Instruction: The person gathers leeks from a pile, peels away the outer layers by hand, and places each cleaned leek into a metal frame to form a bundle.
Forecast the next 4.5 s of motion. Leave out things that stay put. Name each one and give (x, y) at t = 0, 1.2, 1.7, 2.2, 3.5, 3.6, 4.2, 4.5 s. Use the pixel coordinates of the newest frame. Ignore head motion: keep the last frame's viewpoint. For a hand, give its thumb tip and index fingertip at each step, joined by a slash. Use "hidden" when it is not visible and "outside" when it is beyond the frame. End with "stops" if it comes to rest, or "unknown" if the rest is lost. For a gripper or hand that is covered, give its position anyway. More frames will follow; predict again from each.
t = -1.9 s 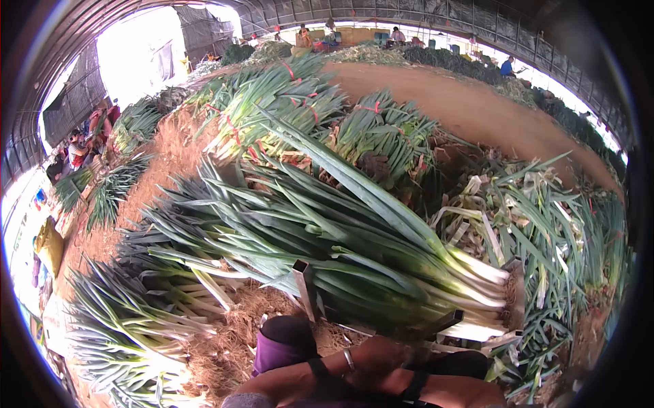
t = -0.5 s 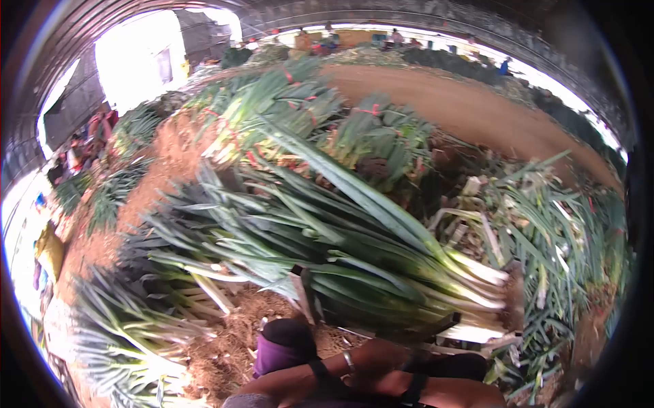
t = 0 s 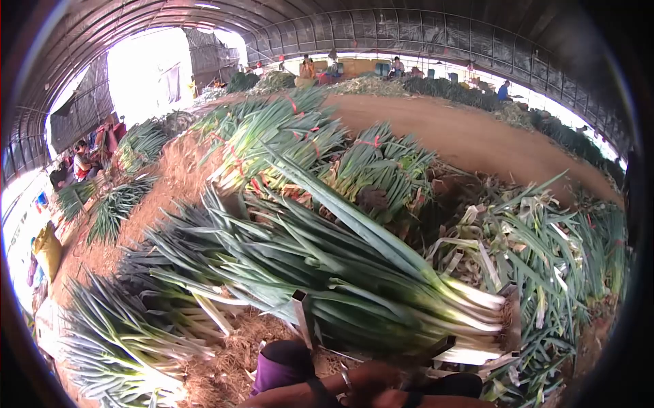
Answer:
leek with thick white stem: hidden hidden hidden hidden (147, 320) (153, 322) (278, 367) (389, 389)
left hand: (396, 383)/(393, 380) (330, 363)/(329, 353) (242, 371)/(244, 372) (228, 337)/(229, 338) (149, 321)/(151, 321) (160, 329)/(163, 323) (228, 379)/(213, 358) (342, 403)/(339, 368)

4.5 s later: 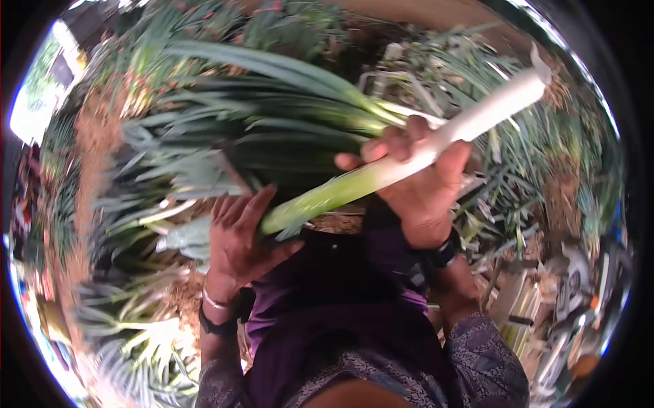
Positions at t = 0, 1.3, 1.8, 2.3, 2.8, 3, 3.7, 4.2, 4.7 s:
leek with thick white stem: (332, 194) (375, 136) (368, 140) (354, 139) hidden hidden hidden hidden hidden
left hand: (295, 244)/(269, 193) (380, 150)/(372, 136) (377, 152)/(370, 136) (377, 152)/(375, 138) (234, 242)/(224, 234) (238, 292)/(233, 291) (210, 287)/(204, 284) (186, 276)/(184, 268) (187, 279)/(181, 270)
right hand: (468, 147)/(422, 142) (362, 229)/(363, 208) (453, 113)/(453, 103) (406, 159)/(408, 142) (426, 149)/(424, 132) (448, 132)/(439, 127) (366, 197)/(370, 188) (362, 190)/(367, 185) (360, 186)/(366, 181)

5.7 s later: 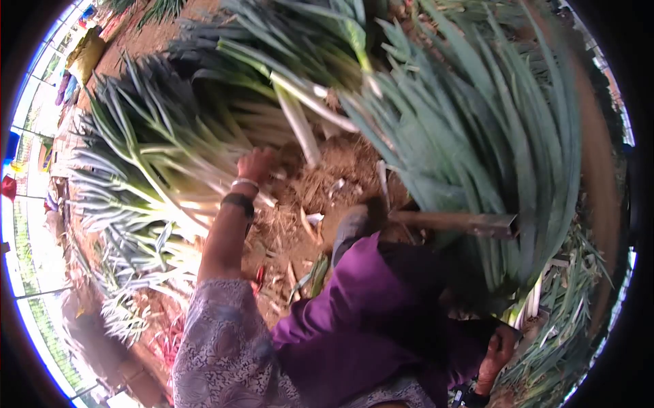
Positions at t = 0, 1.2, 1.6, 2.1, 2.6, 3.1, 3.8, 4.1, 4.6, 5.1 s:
leek with long green leaves: hidden hidden (222, 160) (212, 152) (202, 143) (223, 161) (430, 358) (463, 393) (443, 377) (445, 380)
leek with long green leaves: hidden hidden (215, 169) (202, 161) (189, 153) (189, 206) outside outside (447, 405) outside
left hand: (268, 168)/(268, 159) (266, 188)/(270, 182) (269, 180)/(271, 172) (274, 172)/(280, 157) (264, 175)/(259, 161) (307, 239)/(291, 208) outside (438, 395)/(488, 389) (433, 393)/(464, 384) (437, 399)/(466, 385)
right hand: (494, 339)/(499, 332) (495, 342)/(499, 337) (497, 336)/(500, 331) (496, 337)/(502, 333) (498, 342)/(503, 338) (488, 338)/(494, 331) outside unknown

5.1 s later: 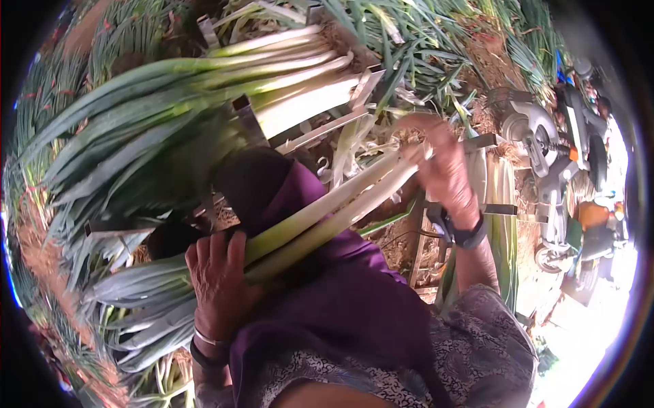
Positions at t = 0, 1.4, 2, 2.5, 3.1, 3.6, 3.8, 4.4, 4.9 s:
leek with thick white stem: hidden (126, 152) (126, 152) (164, 129) (169, 124) (159, 131) (155, 141) (156, 147) (180, 137)
leek with long green leaves: (271, 240) (236, 240) (239, 237) (238, 258) stops
leek with long green leaves: (281, 261) (218, 290) stops
left hand: (272, 273)/(242, 237) (178, 298)/(147, 255) (184, 300)/(170, 263) (180, 205)/(165, 172) (186, 149)/(184, 118) (73, 185)/(74, 176) (71, 198)/(70, 190) (73, 223)/(72, 208) (62, 177)/(52, 163)
right hand: (399, 153)/(405, 125) (270, 246)/(269, 205) (286, 231)/(293, 197) (248, 88)/(251, 72) (263, 96)/(259, 79) (264, 95)/(258, 75) (267, 95)/(260, 73) (278, 91)/(270, 73) (263, 97)/(259, 80)

